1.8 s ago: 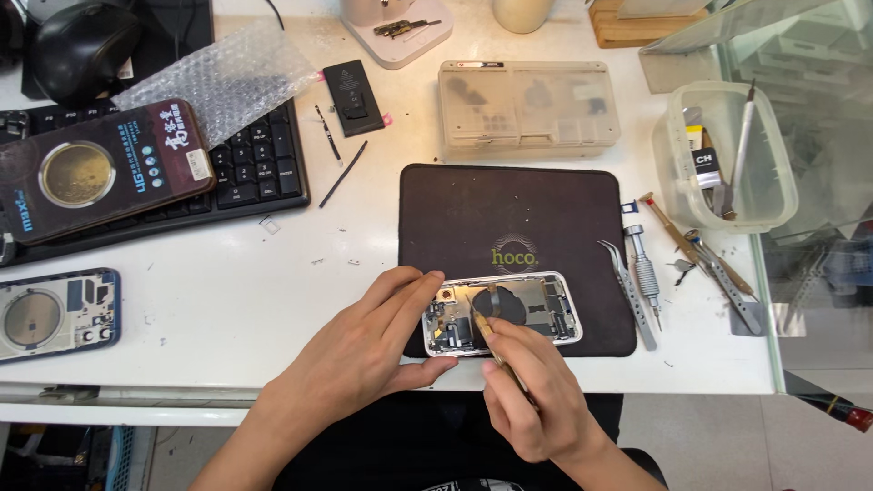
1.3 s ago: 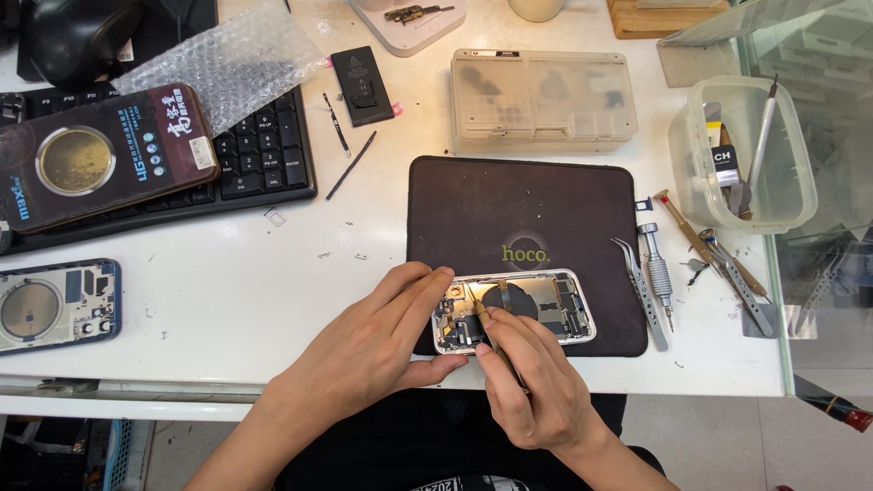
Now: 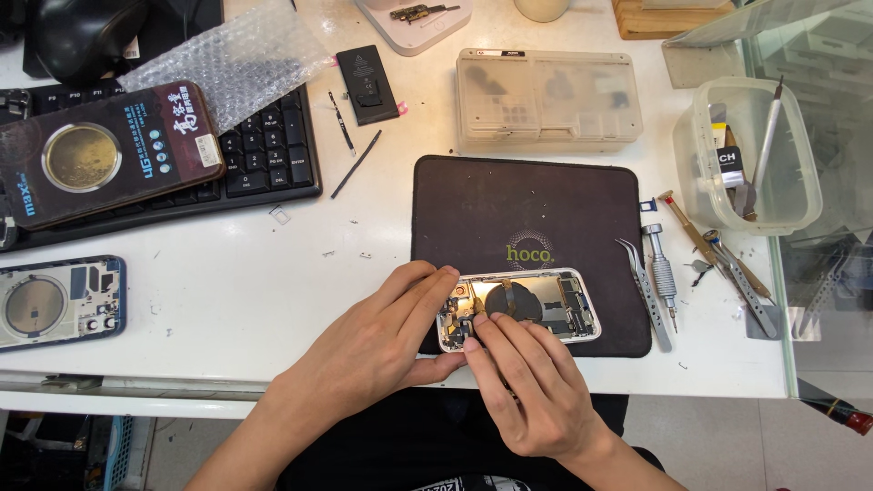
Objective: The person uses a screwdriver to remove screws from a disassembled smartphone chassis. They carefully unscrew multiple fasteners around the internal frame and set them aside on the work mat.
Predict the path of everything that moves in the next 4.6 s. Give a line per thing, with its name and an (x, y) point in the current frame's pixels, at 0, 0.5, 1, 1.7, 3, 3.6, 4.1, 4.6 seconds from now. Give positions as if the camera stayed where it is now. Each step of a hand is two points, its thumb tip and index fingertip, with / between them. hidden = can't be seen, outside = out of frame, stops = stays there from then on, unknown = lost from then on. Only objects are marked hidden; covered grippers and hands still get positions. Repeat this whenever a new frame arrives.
gold screwdriver with black cap: (487, 327) (493, 333) (557, 315) (540, 317) (537, 319) (495, 332) (491, 327) (489, 325)
left hand: (462, 360)/(445, 274) (465, 364)/(445, 275) (472, 347)/(461, 297) (467, 332)/(462, 322) (470, 341)/(464, 317) (471, 371)/(457, 269) stops
right hand: (479, 365)/(473, 342) (492, 352)/(486, 341) (555, 314)/(574, 278) (532, 321)/(553, 280) (529, 325)/(550, 286) (501, 351)/(501, 349) (491, 346)/(486, 339) (490, 347)/(485, 337)

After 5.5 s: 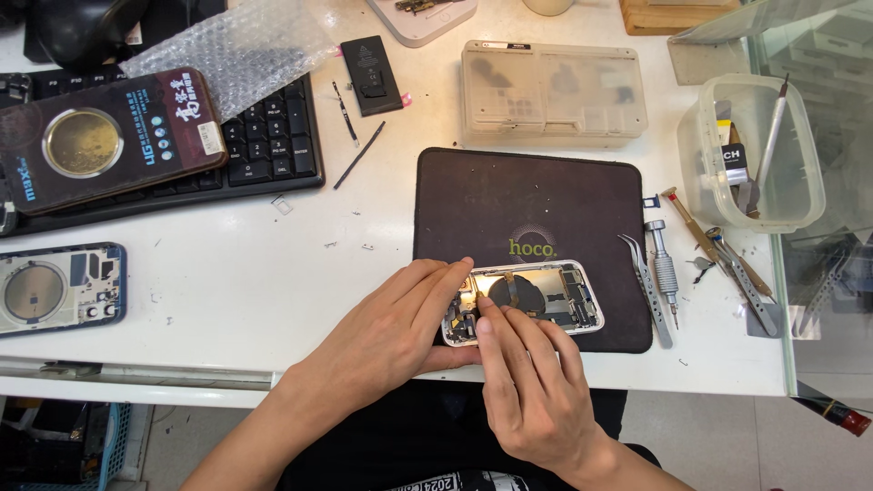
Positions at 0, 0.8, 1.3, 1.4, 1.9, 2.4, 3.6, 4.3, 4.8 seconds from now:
white smartphone chassis: (521, 303) (518, 304) (517, 306) (517, 306) (514, 305) (513, 305) (508, 347) (523, 395) (512, 400)
gold screwdriver with black cap: (484, 314) (477, 309) (478, 308) (476, 309) (470, 309) (473, 309) (686, 337) (628, 369) (606, 373)
left hand: (473, 358)/(461, 262) (467, 364)/(462, 266) (467, 364)/(463, 265) (463, 364)/(464, 265) (463, 364)/(464, 265) (460, 363)/(462, 264) (460, 397)/(478, 306) (477, 449)/(502, 347) (500, 377)/(488, 351)
right hand: (494, 353)/(488, 316) (485, 359)/(479, 313) (483, 362)/(483, 316) (481, 355)/(476, 316) (476, 358)/(473, 320) (483, 350)/(480, 319) (638, 317)/(635, 281) (550, 391)/(543, 347) (531, 390)/(542, 386)

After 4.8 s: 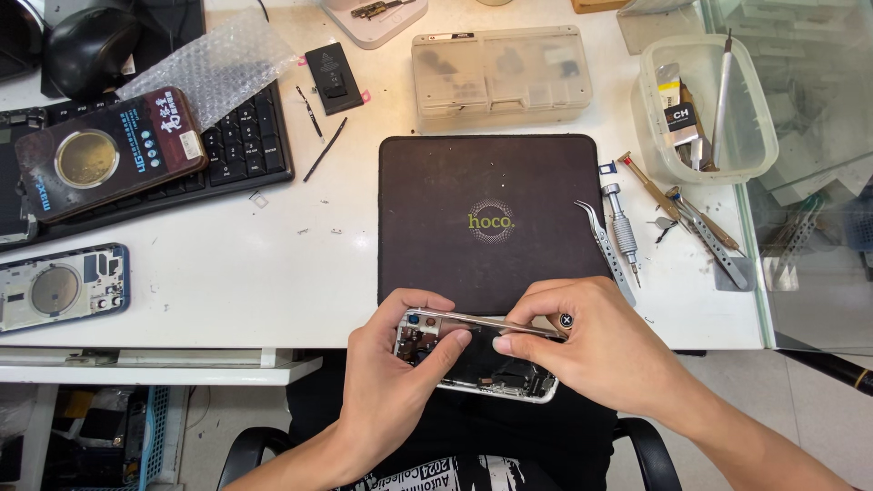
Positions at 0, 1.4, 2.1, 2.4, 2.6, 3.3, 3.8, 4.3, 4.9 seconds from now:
gold screwdriver with black cap: (563, 322) (569, 325) (577, 319) (576, 323) (574, 327) (567, 328) (573, 333) (574, 329) (586, 333)
left hand: (465, 334)/(454, 311) (462, 342)/(446, 309) (455, 358)/(451, 304) (460, 364)/(449, 307) (462, 363)/(449, 310) (456, 342)/(441, 318) (460, 351)/(446, 324) (458, 353)/(449, 323) (456, 359)/(447, 319)
right hand: (492, 342)/(507, 341) (500, 348)/(496, 326) (507, 346)/(500, 330) (507, 350)/(500, 330) (504, 351)/(496, 329) (495, 342)/(495, 341) (501, 349)/(498, 340) (505, 352)/(505, 345) (515, 356)/(504, 334)

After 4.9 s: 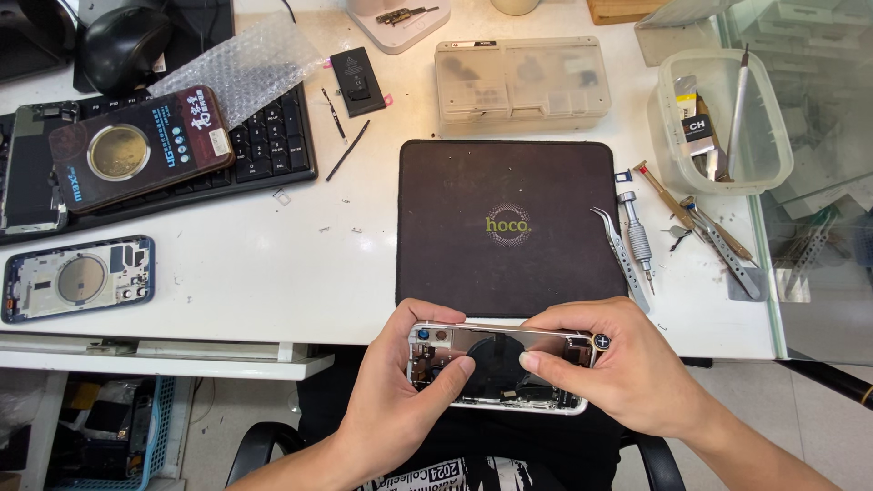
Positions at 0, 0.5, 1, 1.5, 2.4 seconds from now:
white smartphone chassis: (499, 368) (497, 362) (486, 367) (482, 355) (478, 369)
gold screwdriver with black cap: (599, 342) (597, 337) (565, 335) (578, 332) (565, 369)
left hand: (470, 364)/(461, 324) (468, 358)/(460, 321) (473, 340)/(458, 326) (463, 339)/(452, 310) (461, 356)/(459, 306)
right hand: (528, 363)/(517, 341) (527, 357)/(521, 344) (503, 350)/(513, 358) (518, 368)/(508, 325) (512, 375)/(517, 378)

